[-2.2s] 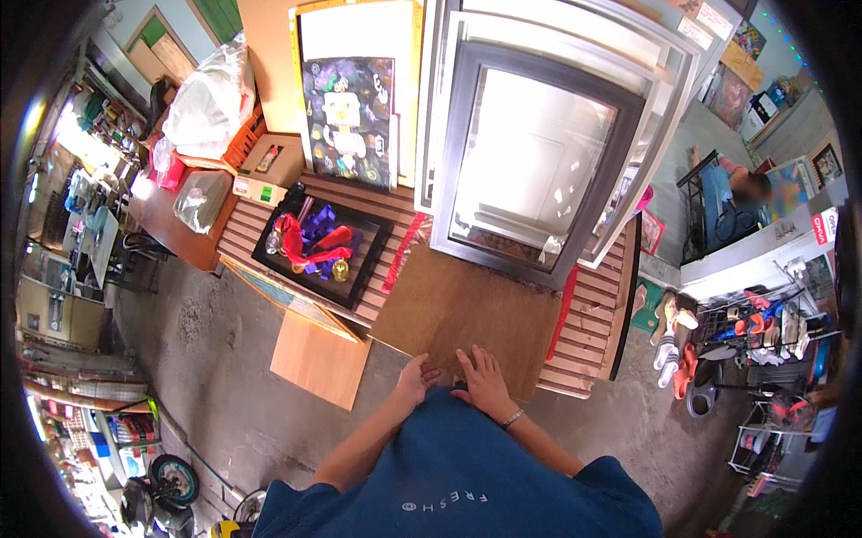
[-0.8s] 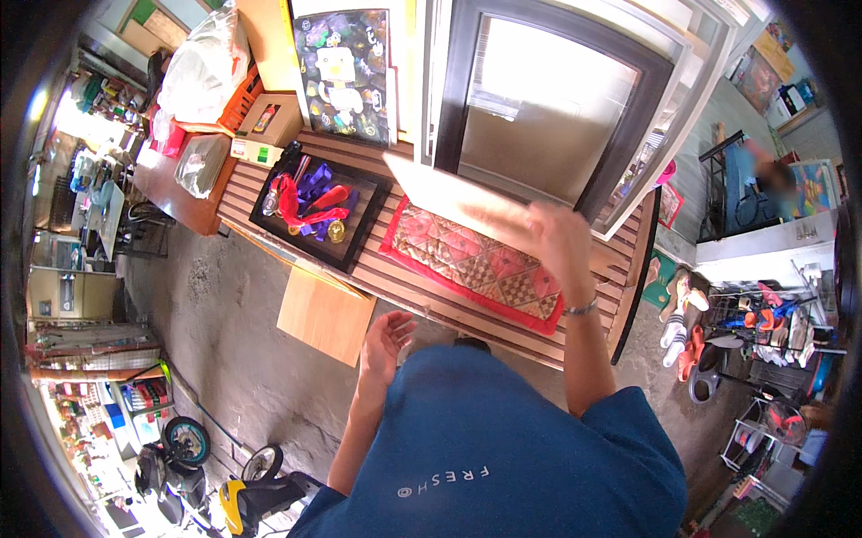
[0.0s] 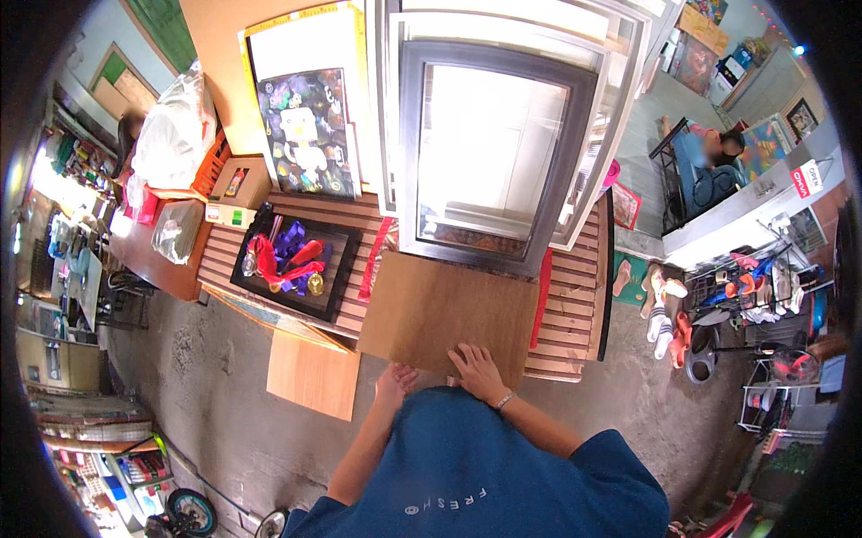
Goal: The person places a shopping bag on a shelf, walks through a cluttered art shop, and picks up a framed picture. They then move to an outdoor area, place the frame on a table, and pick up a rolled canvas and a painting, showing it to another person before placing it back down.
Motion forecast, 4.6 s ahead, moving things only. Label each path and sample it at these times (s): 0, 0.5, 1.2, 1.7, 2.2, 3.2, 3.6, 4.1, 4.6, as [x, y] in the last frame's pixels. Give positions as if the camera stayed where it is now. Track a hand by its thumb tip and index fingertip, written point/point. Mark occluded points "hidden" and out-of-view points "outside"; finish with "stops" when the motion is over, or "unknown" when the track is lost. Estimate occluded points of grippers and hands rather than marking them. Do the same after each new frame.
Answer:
dark picture frame with glass: [490, 161] [490, 161] [490, 161] [490, 161] [490, 161] [484, 159] [480, 159] [538, 199] [610, 434]
left hand: [393, 363]/[405, 365] [349, 403]/[359, 405] [344, 433]/[348, 436] [355, 436]/[359, 440] [353, 443]/[356, 445] [418, 202]/[395, 187] [422, 201]/[404, 187] [429, 240]/[415, 216] [513, 372]/[523, 341]
right hand: [457, 377]/[453, 352] [450, 377]/[452, 355] [471, 424]/[479, 425] [458, 411]/[463, 411] [455, 411]/[457, 404] [529, 223]/[559, 220] [528, 224]/[547, 223] [564, 309]/[593, 310] [522, 507]/[535, 519]

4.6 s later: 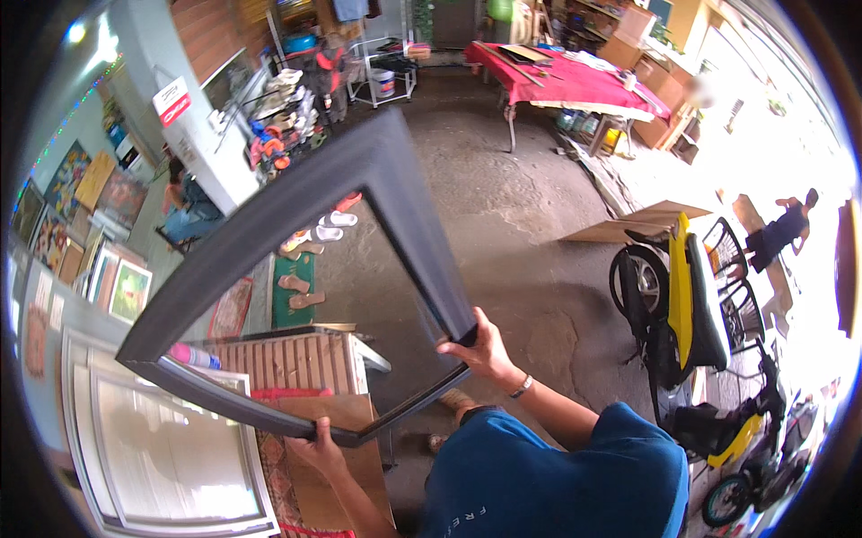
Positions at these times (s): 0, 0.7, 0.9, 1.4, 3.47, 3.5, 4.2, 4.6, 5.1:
dark picture frame with glass: [323, 316] [568, 270] [579, 247] [578, 166] [579, 66] [576, 65] [529, 56] stops
left hand: [319, 418]/[295, 416] [532, 221]/[510, 205] [549, 198]/[529, 178] [554, 134]/[542, 123] [570, 67]/[564, 73] [567, 64]/[561, 71] [511, 55]/[509, 63] [510, 56]/[507, 64] [525, 47]/[523, 48]
right hand: [440, 350]/[460, 321] [608, 254]/[635, 245] [620, 233]/[642, 227] [617, 176]/[632, 172] [602, 78]/[605, 84] [598, 76]/[602, 81] [550, 61]/[556, 66] [549, 61]/[555, 64] [578, 80]/[580, 81]

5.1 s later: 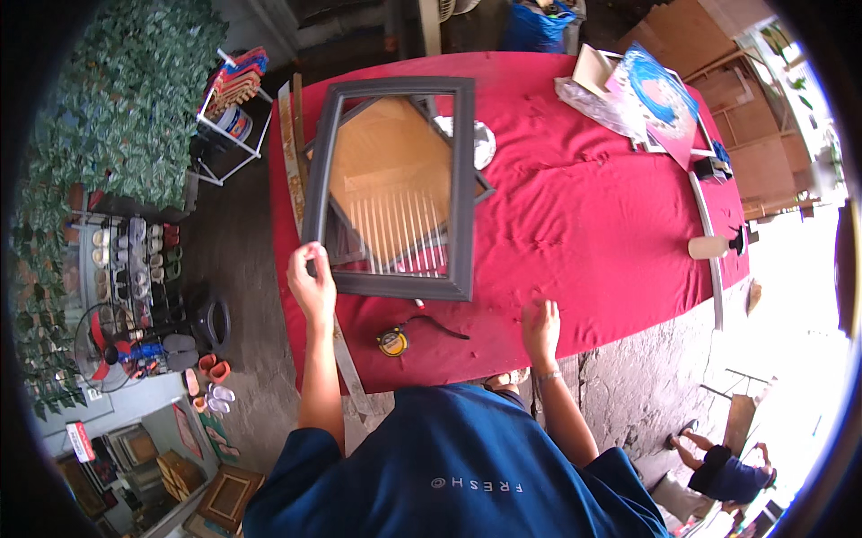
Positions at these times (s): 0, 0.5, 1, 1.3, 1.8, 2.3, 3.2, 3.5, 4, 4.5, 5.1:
narrow white frame: [710, 239] [710, 239] [710, 239] [710, 239] [698, 260] [717, 282] [757, 227] [741, 224] [731, 215] [740, 229] [740, 220]
left hand: [319, 249]/[316, 247] [560, 369]/[563, 339] [546, 374]/[556, 324] [531, 374]/[525, 333] [702, 298]/[695, 302] [716, 315]/[709, 314] [754, 277]/[750, 277] [740, 257]/[732, 261] [732, 265]/[731, 267] [743, 249]/[742, 248] [745, 170]/[744, 162]
right hand: [527, 310]/[537, 303] [578, 422]/[582, 419] [583, 457]/[581, 457] [601, 439]/[597, 438] [672, 418]/[667, 419] [715, 363]/[711, 365] [765, 243]/[762, 247] [746, 240]/[742, 240] [739, 253]/[736, 251] [748, 243]/[747, 245] [738, 212]/[736, 213]

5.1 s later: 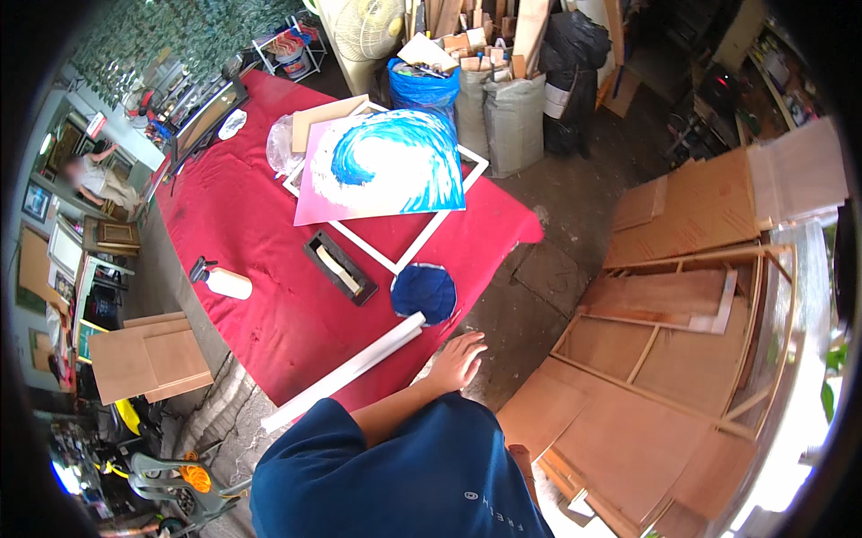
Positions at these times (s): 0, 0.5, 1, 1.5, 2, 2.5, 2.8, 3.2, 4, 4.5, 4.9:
left hand: [478, 362]/[484, 347] [507, 293]/[511, 278] [513, 266]/[485, 233] [500, 300]/[462, 258] [538, 167]/[529, 180] [590, 109]/[580, 111] [585, 134]/[577, 139] [601, 114]/[596, 118] [616, 76]/[616, 78] [628, 86]/[624, 89] [640, 80]/[636, 83]
right hand: [511, 445]/[508, 444] [552, 375]/[550, 379] [620, 294]/[618, 297] [605, 261]/[604, 264] [634, 198]/[631, 203] [623, 224]/[621, 229] [646, 187]/[643, 191] [673, 143]/[671, 146] [673, 114]/[673, 119] [663, 140]/[661, 145] [667, 132]/[663, 137]

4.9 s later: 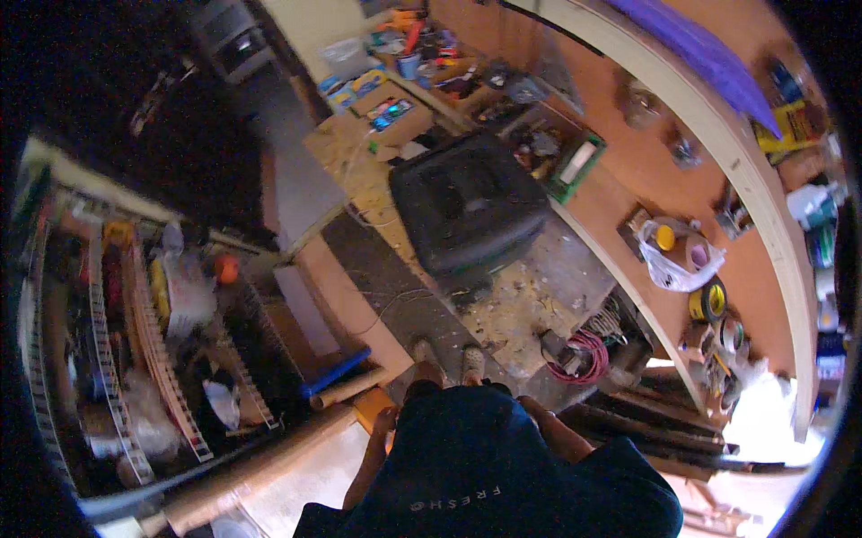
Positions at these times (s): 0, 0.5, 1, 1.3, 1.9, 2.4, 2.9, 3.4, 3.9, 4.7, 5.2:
left hand: [397, 409]/[399, 410] [393, 342]/[392, 348] [402, 299]/[401, 305] [405, 330]/[399, 329] [417, 327]/[410, 330] [423, 331]/[416, 332] [456, 360]/[446, 353] [521, 419]/[515, 407] [568, 480]/[565, 472] outside outside
right hand: [509, 405]/[510, 403] [489, 411]/[491, 411] [467, 420]/[466, 425] [475, 408]/[476, 413] [477, 406]/[477, 411] [488, 407]/[481, 413] [465, 457]/[459, 456] [473, 507]/[474, 503] outside outside outside

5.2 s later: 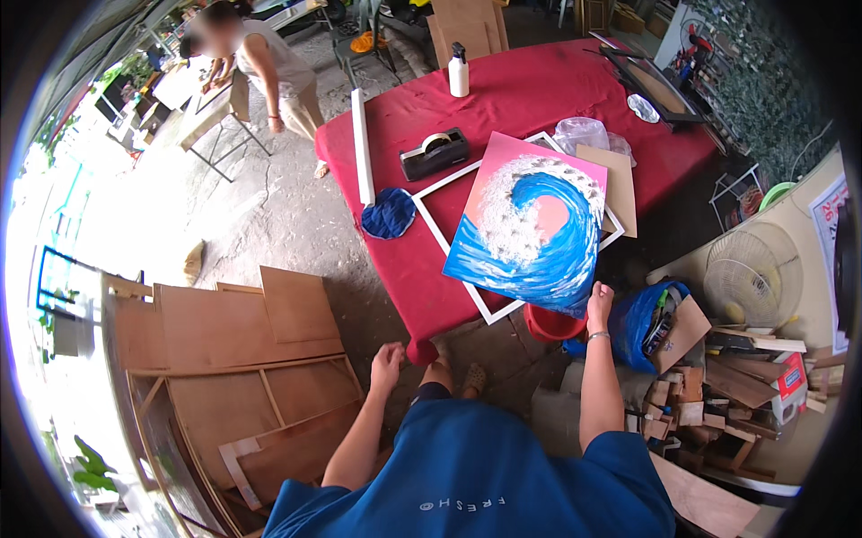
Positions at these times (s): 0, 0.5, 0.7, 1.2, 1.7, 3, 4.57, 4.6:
blue and pink wave painting: [531, 222] [528, 205] [537, 196] [656, 245] [604, 220] [347, 203] outside outside
left hand: [398, 350]/[400, 346] [437, 248]/[440, 240] [432, 245]/[435, 237] [505, 274]/[520, 288] [470, 295]/[503, 286] [250, 308]/[265, 285] outside outside
right hand: [598, 282]/[598, 285] [594, 262]/[587, 263] [608, 271]/[601, 270] [685, 403]/[684, 390] [646, 355]/[644, 338] [555, 143]/[536, 140] [532, 52]/[543, 57] [532, 53]/[543, 58]

